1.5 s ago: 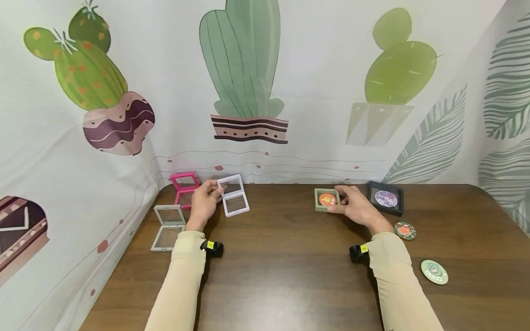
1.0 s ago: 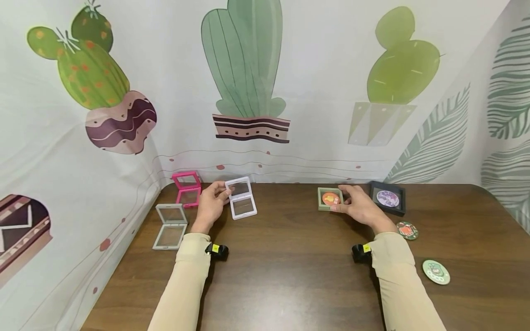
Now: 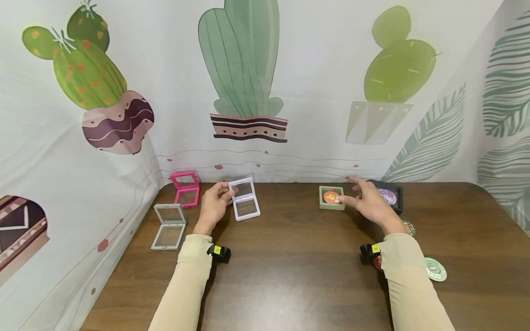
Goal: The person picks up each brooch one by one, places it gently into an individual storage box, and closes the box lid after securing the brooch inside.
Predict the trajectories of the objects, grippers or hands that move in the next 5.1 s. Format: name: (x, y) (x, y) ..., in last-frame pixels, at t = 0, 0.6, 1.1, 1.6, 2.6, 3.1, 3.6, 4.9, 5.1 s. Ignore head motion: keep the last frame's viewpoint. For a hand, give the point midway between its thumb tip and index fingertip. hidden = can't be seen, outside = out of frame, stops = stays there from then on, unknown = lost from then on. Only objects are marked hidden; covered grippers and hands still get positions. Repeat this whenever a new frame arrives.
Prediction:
white hinged display box: (244, 200) (247, 199) (247, 199) (249, 199) (257, 202) (260, 205) (263, 209) (266, 212) (267, 212)
left hand: (229, 189) (231, 189) (232, 189) (233, 190) (241, 191) (244, 195) (247, 198) (252, 213) (254, 220)
right hand: (337, 187) (358, 193) (361, 196) (369, 200) (397, 226) stops

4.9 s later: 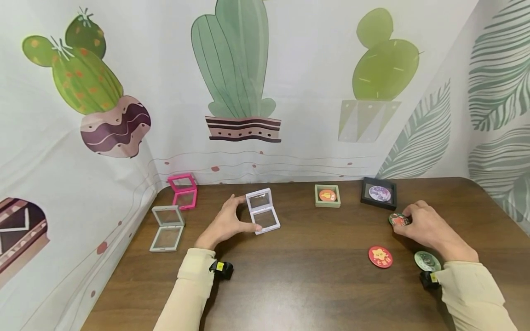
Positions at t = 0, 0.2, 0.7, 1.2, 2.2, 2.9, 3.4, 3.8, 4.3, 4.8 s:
dark green brooch with orange center: (399, 221) (399, 221) (397, 220) (390, 217) (372, 211) (361, 209) (350, 210) (344, 211) (338, 210) (336, 209)
right hand: (395, 222) (394, 222) (392, 222) (384, 217) (366, 211) (355, 209) (343, 211) (338, 211) (332, 211) (330, 210)

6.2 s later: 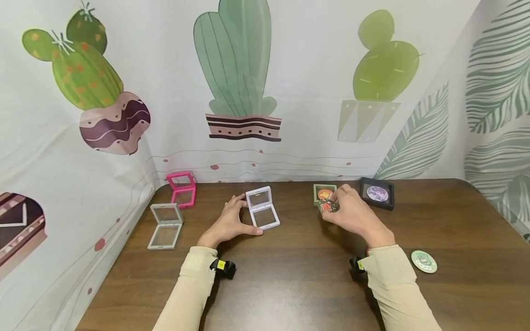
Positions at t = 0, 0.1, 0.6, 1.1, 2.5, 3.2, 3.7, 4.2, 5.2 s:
dark green brooch with orange center: (329, 207) (328, 208) (325, 208) (318, 209) (300, 212) (293, 212) (289, 211) (286, 211) (272, 208)
right hand: (322, 209) (322, 209) (319, 209) (313, 210) (295, 213) (288, 213) (284, 212) (281, 212) (267, 209)

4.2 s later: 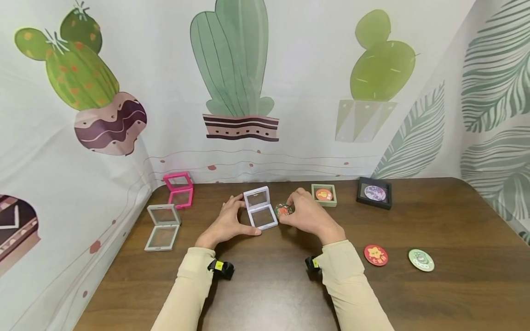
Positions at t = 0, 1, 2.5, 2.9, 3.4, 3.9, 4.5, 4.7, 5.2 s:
dark green brooch with orange center: (284, 211) (270, 208) (265, 212) (264, 214) stops
right hand: (279, 212) (265, 209) (261, 214) (260, 214) (259, 216) (256, 215) (261, 205) (261, 200) (261, 200)

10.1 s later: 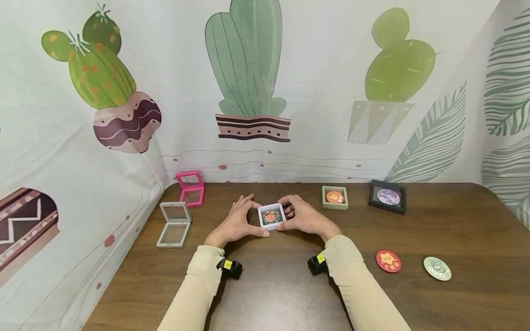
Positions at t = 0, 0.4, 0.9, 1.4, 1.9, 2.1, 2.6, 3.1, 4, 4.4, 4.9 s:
white hinged display box: (272, 217) (272, 216) (272, 216) (272, 217) (272, 216) (272, 217) (275, 212) (279, 206) (287, 199) (289, 199) (292, 197)
dark green brooch with orange center: (272, 217) (272, 217) (272, 217) (271, 217) (271, 216) (271, 217) (275, 211) (278, 206) (286, 199) (289, 198) (291, 197)
left hand: (260, 221) (260, 221) (260, 221) (260, 221) (259, 219) (258, 217) (246, 212) (223, 201) (161, 190) (154, 198) (160, 207)
right hand: (272, 214) (272, 215) (271, 214) (269, 213) (269, 212) (269, 212) (272, 207) (277, 202) (284, 196) (286, 194) (289, 193)

